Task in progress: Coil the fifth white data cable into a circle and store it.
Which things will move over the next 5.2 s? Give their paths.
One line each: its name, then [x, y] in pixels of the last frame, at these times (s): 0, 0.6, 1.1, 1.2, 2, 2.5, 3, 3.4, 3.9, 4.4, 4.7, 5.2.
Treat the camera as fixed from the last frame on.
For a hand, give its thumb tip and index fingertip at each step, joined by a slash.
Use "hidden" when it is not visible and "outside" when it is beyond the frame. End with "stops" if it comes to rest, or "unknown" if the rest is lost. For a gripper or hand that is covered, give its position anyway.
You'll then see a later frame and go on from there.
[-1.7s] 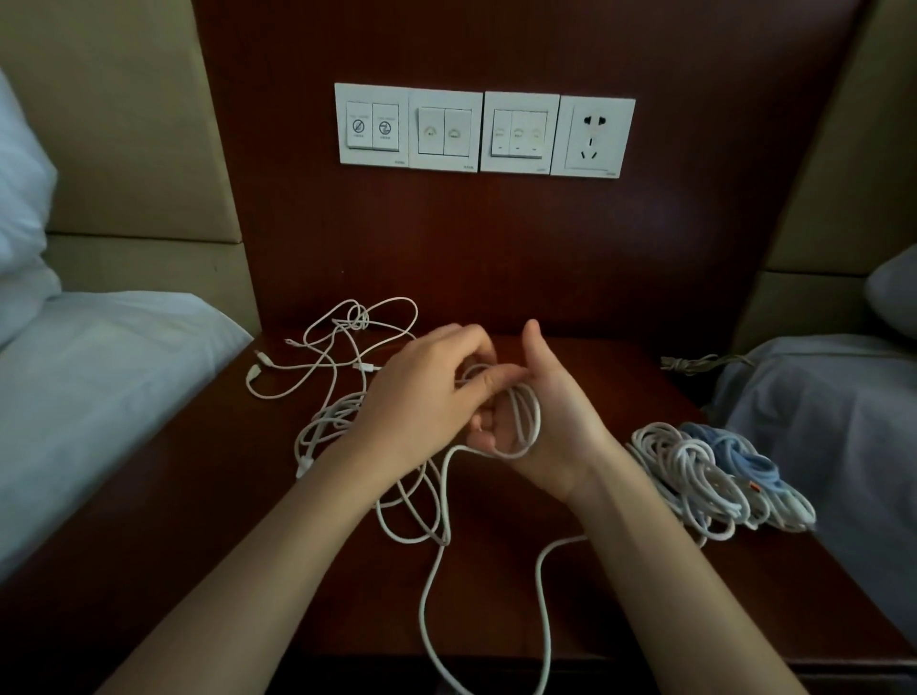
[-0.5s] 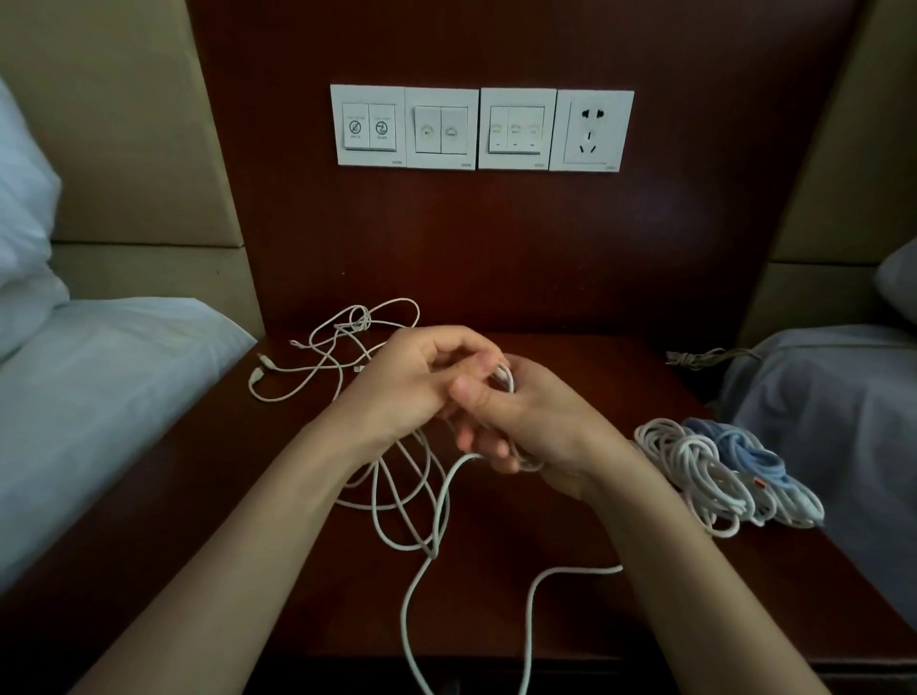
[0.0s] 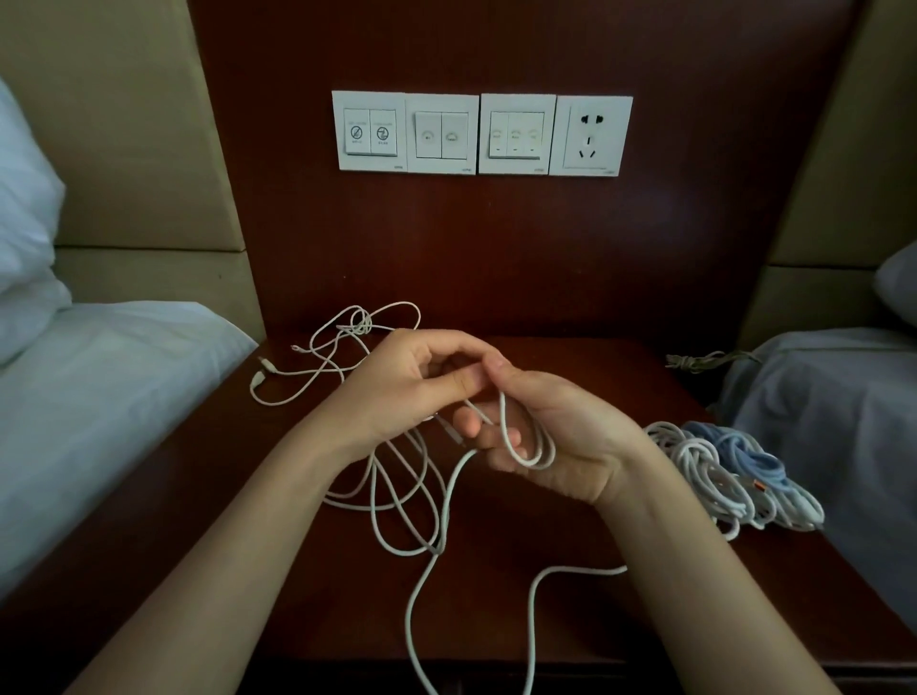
white data cable: [519, 427] [519, 384] [543, 371] [545, 368] [571, 388] [516, 400] [495, 406] [484, 443] [490, 428] [515, 380] [512, 378] [551, 315]
tangle of white cables: [348, 377] [348, 377] [348, 377] [348, 377] [348, 377] [348, 377] [348, 377] [348, 377] [348, 377] [348, 377] [372, 397] [392, 409]
left hand: [495, 369]/[511, 364] [494, 342]/[454, 383] [481, 361]/[498, 337] [489, 372]/[508, 351] [481, 389]/[493, 396] [528, 401]/[476, 414] [508, 393]/[505, 354] [505, 402]/[463, 416] [484, 370]/[484, 391] [452, 364]/[465, 311] [423, 367]/[435, 351] [430, 338]/[411, 348]
right hand: [481, 353]/[430, 387] [465, 373]/[451, 394] [566, 308]/[516, 333] [576, 310]/[527, 334] [622, 324]/[582, 319] [512, 317]/[462, 369] [498, 320]/[428, 398] [439, 384]/[415, 431] [450, 399]/[439, 441] [502, 332]/[467, 347] [509, 324]/[472, 332] [565, 265]/[524, 275]

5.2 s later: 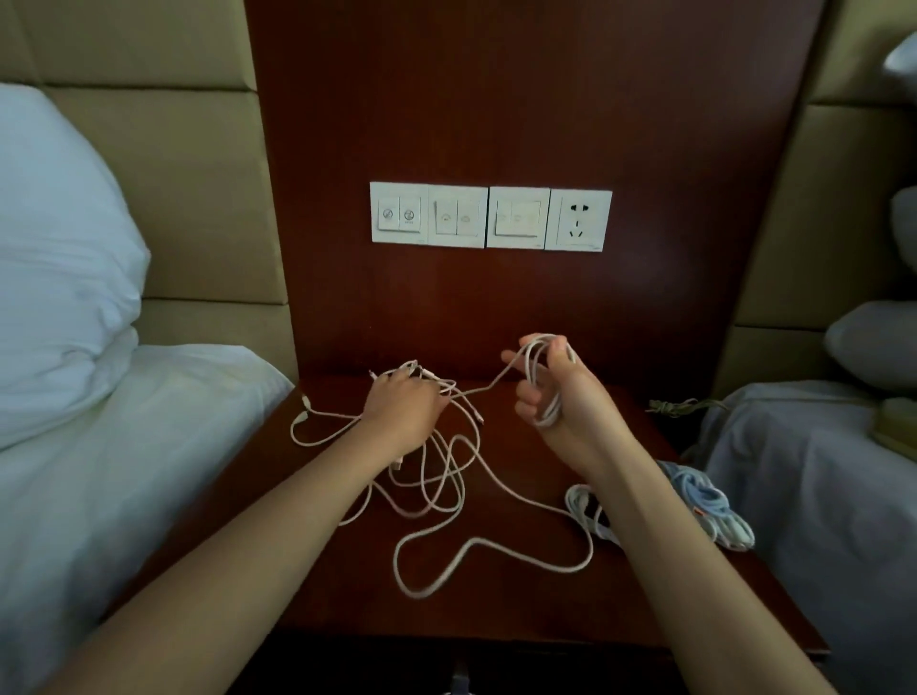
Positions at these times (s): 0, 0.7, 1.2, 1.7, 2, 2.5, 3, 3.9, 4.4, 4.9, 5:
white data cable: [540, 375] [554, 343] [556, 316] [493, 351] [502, 323] [513, 326] [511, 344] [520, 437] [520, 421] [510, 435] [516, 422]
tangle of white cables: [415, 444] [405, 442] [400, 441] [413, 417] [408, 425] [391, 360] [398, 403] [398, 413] stops
left hand: [445, 386]/[429, 393] [430, 406]/[444, 354] [416, 357]/[403, 371] [448, 290]/[453, 301] [426, 303]/[427, 312] [400, 220]/[411, 218] [382, 350]/[388, 362] [507, 399]/[528, 390] [541, 443]/[534, 391] [487, 398]/[497, 389] [490, 403]/[500, 394]
right hand: [551, 338]/[520, 346] [559, 305]/[533, 320] [571, 275]/[540, 287] [467, 323]/[459, 345] [497, 290]/[497, 309] [510, 297]/[506, 317] [506, 311]/[503, 332] [503, 387]/[489, 378] [527, 385]/[499, 390] [509, 393]/[477, 401] [527, 383]/[494, 379]

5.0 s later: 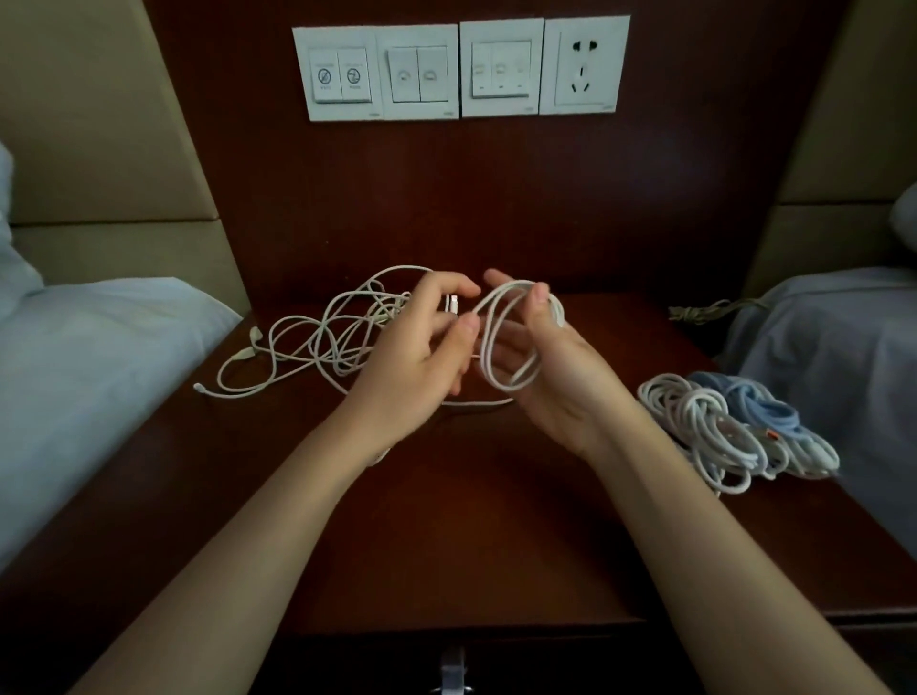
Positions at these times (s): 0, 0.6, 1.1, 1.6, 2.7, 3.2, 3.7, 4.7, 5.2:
white data cable: [513, 335] [578, 336] [530, 364] [510, 381] [495, 376] [554, 332] [575, 337] [572, 349] [520, 380]
left hand: [476, 312]/[488, 298] [502, 368]/[518, 347] [561, 386]/[507, 353] [526, 351]/[509, 308] [467, 337]/[470, 347] [478, 333]/[507, 320] [500, 362]/[529, 346] [507, 404]/[539, 401] [541, 389]/[492, 383]
right hand: [525, 281]/[479, 279] [609, 264]/[576, 262] [528, 295]/[471, 334] [522, 286]/[446, 373] [466, 343]/[462, 375] [579, 277]/[510, 277] [613, 291]/[560, 287] [555, 299]/[549, 295] [500, 305]/[465, 352]

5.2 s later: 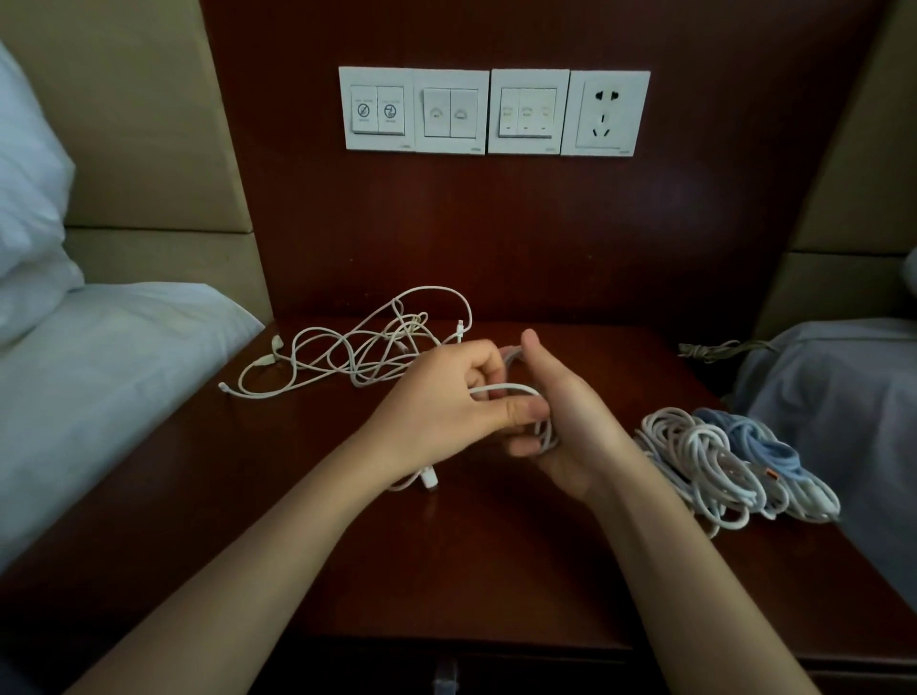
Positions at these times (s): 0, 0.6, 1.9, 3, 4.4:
white data cable: [527, 403] [506, 416] [492, 387] [504, 379] [508, 354]
left hand: [547, 413]/[501, 403] [513, 369]/[495, 373] [492, 340]/[484, 354] [474, 339]/[484, 370] [506, 348]/[501, 403]
right hand: [513, 330]/[477, 372] [477, 353]/[432, 376] [494, 357]/[461, 423] [476, 349]/[495, 379] [543, 331]/[541, 366]

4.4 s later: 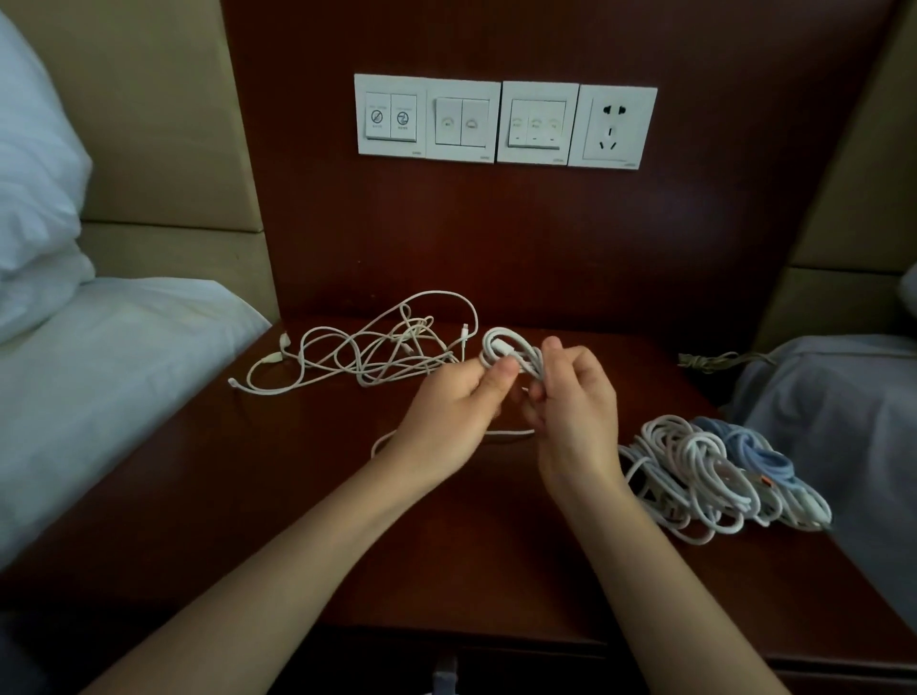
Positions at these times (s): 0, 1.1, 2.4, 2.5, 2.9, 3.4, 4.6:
white data cable: [514, 358] [473, 355] [487, 381] [486, 393] [480, 390] [524, 387] [524, 379]
left hand: [512, 353]/[506, 406] [477, 336]/[469, 394] [495, 373]/[484, 411] [488, 381]/[487, 412] [479, 388]/[480, 402] [505, 383]/[501, 387] [504, 365]/[522, 375]
right hand: [549, 337]/[546, 371] [465, 375]/[470, 371] [449, 410]/[452, 382] [461, 393]/[442, 375] [469, 397]/[456, 366] [505, 358]/[494, 374] [505, 374]/[492, 367]

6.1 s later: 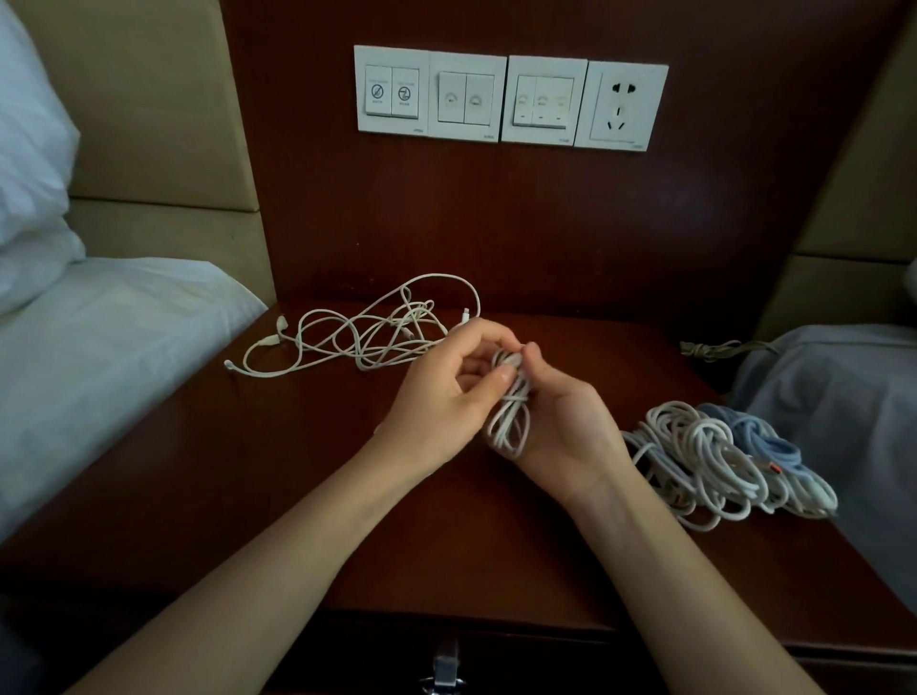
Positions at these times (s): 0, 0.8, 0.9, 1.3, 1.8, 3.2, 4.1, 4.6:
white data cable: [509, 403] [516, 390] [525, 392] [523, 403] [495, 383] [509, 399] [508, 365] [693, 368]
left hand: [514, 365]/[526, 351] [520, 354]/[526, 350] [524, 364]/[525, 364] [511, 380]/[511, 381] [493, 362]/[477, 337] [530, 372]/[515, 381] [517, 328]/[518, 324] [692, 341]/[708, 341]
right hand: [522, 343]/[469, 351] [529, 344]/[514, 350] [532, 346]/[538, 361] [527, 357]/[544, 375] [519, 350]/[497, 341] [520, 361]/[505, 363] [507, 349]/[484, 344] [701, 361]/[695, 331]

